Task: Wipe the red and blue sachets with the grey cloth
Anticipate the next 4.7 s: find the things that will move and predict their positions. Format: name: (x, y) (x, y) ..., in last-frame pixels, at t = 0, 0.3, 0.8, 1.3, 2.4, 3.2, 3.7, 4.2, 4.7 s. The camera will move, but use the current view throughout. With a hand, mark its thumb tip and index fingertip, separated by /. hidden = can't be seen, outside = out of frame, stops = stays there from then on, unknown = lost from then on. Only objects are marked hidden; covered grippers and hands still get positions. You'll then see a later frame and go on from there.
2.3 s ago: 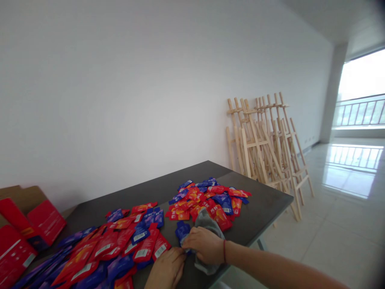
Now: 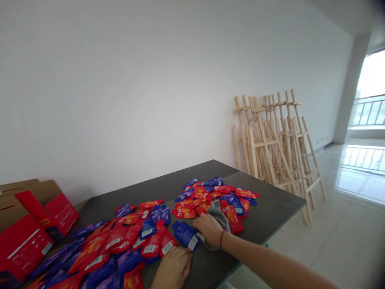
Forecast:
grey cloth: (218, 220) (218, 220) (217, 220) (217, 220) (215, 223) (209, 223) (205, 221) (219, 226) (210, 218)
blue sachet: (186, 235) (188, 234) (167, 226) hidden (122, 214) stops
red sachet: (184, 213) (184, 213) (184, 213) (184, 213) (188, 240) stops
left hand: (186, 260)/(195, 258) (193, 249)/(193, 228) (167, 236)/(177, 233) unknown
right hand: (199, 236)/(194, 231) (199, 233)/(193, 231) (199, 234)/(193, 232) (198, 235)/(193, 233) (203, 247)/(189, 241) (195, 249)/(186, 249) (189, 250)/(184, 250) (204, 248)/(194, 248) (191, 240)/(187, 234)

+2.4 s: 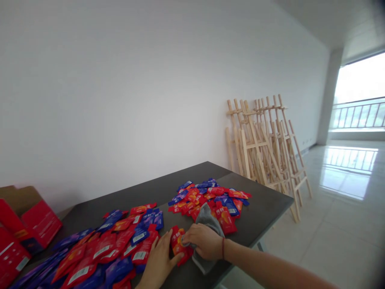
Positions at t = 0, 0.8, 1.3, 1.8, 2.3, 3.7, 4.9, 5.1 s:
grey cloth: (208, 225) (202, 225) (198, 223) (212, 227) (204, 220) (198, 222) (199, 221) (205, 229)
left hand: (178, 253)/(174, 231) (180, 257)/(175, 230) (179, 256)/(174, 230) (182, 258)/(177, 231) (181, 260)/(173, 227) stops
right hand: (196, 250)/(182, 245) (189, 252)/(179, 253) (182, 254)/(177, 254) (198, 250)/(188, 251) (185, 243)/(180, 238) (183, 254)/(179, 256) (181, 244)/(177, 240) (190, 258)/(181, 257)

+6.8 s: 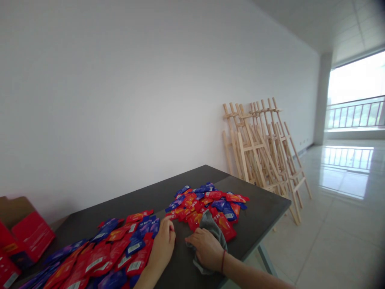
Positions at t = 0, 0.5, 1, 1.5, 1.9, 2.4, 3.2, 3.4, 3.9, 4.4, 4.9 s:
grey cloth: (212, 229) (212, 230) (199, 227) (200, 231) (207, 237) (206, 238) (210, 235) (210, 234) (213, 234) stops
red sachet: (170, 226) (179, 248) (174, 247) (185, 269) (182, 266) (182, 267) (183, 264) (184, 263) (184, 262) (173, 247) (169, 235)
left hand: (171, 233)/(176, 233) (176, 268)/(179, 263) (178, 274)/(190, 268) (178, 265)/(178, 260) (182, 275)/(176, 251) (186, 285)/(179, 243) (185, 281)/(178, 240) (185, 279)/(176, 240) (184, 275)/(179, 242) (173, 248)/(176, 258) (163, 244)/(168, 240)
right hand: (196, 252)/(185, 243) (196, 250)/(184, 241) (178, 247)/(173, 241) (180, 266)/(174, 254) (188, 276)/(180, 268) (184, 277)/(178, 264) (185, 260)/(180, 252) (192, 267)/(181, 261) (192, 262)/(186, 255) (189, 250)/(184, 246) (188, 250)/(183, 248)

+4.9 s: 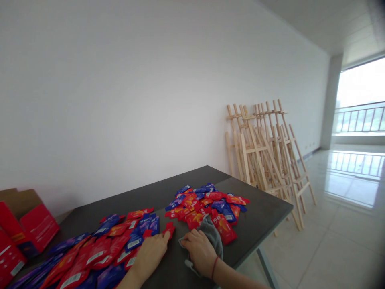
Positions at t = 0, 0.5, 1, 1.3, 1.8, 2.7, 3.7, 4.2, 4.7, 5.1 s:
grey cloth: (211, 234) (211, 234) (211, 233) (210, 234) (210, 235) (212, 233) (208, 229) (205, 228) (209, 231) (211, 238)
red sachet: (167, 233) (118, 230) hidden hidden hidden hidden hidden hidden hidden hidden
red sachet: (194, 220) (194, 220) (194, 220) (194, 220) (194, 220) (179, 239) (180, 247) (181, 250) (180, 247) (179, 241)
left hand: (161, 241)/(167, 239) (101, 241)/(113, 234) (135, 239)/(139, 241) (187, 214)/(193, 205) (191, 216)/(194, 212) (166, 263)/(175, 245) (177, 262)/(179, 264) (176, 261)/(180, 264) (175, 260)/(181, 263) (171, 254)/(177, 254)
right hand: (186, 249)/(181, 247) (185, 251)/(181, 248) (185, 250)/(180, 248) (185, 251)/(181, 249) (185, 251)/(182, 250) (193, 243)/(186, 240) (185, 245)/(181, 240) (181, 245)/(179, 243) (183, 249)/(182, 241) (196, 249)/(183, 234)

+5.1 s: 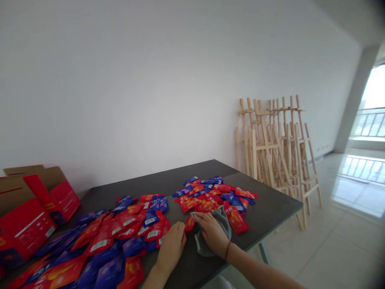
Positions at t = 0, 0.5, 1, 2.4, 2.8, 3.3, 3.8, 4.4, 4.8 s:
grey cloth: (218, 225) (217, 223) (216, 224) (216, 225) (217, 218) (217, 225) (205, 218) (222, 222) (222, 222)
red sachet: (189, 224) (188, 229) (187, 228) (187, 231) (189, 233) (187, 232) (183, 230) (191, 231) (189, 215)
left hand: (181, 235)/(186, 236) (188, 238)/(187, 224) (184, 232)/(184, 223) (187, 246)/(182, 218) (188, 246)/(182, 218) (187, 246)/(181, 219) (187, 246)/(180, 217) (194, 245)/(190, 224) (191, 227)/(190, 218)
right hand: (204, 233)/(192, 219) (200, 234)/(190, 215) (196, 235)/(185, 230) (198, 247)/(190, 247) (191, 229)/(189, 225) (198, 245)/(190, 244) (185, 235)/(182, 233) (207, 235)/(197, 232) (205, 236)/(197, 232)

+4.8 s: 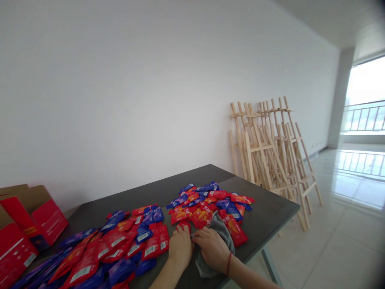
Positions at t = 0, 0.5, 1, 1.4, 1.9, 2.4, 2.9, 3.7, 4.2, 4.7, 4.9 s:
grey cloth: (219, 233) (217, 234) (216, 233) (217, 232) (219, 232) (213, 232) (214, 226) (210, 227) (220, 231) (217, 227) (218, 231)
red sachet: (184, 228) (171, 233) (95, 244) hidden hidden hidden hidden hidden hidden hidden hidden
red sachet: (180, 217) (180, 217) (180, 217) (182, 214) (188, 243) (185, 246) stops
left hand: (187, 241)/(186, 231) (160, 242)/(167, 230) (110, 238)/(106, 237) (176, 225)/(180, 213) (188, 254)/(184, 239) (187, 260)/(184, 235) (189, 259)/(179, 230) stops
right hand: (201, 250)/(192, 246) (200, 256)/(190, 250) (200, 257)/(189, 250) (201, 256)/(190, 250) (202, 250)/(192, 244) (191, 260)/(185, 256) (186, 237)/(186, 234) (189, 253)/(186, 252) (209, 260)/(195, 261) (196, 253)/(191, 250) (198, 258)/(191, 254)

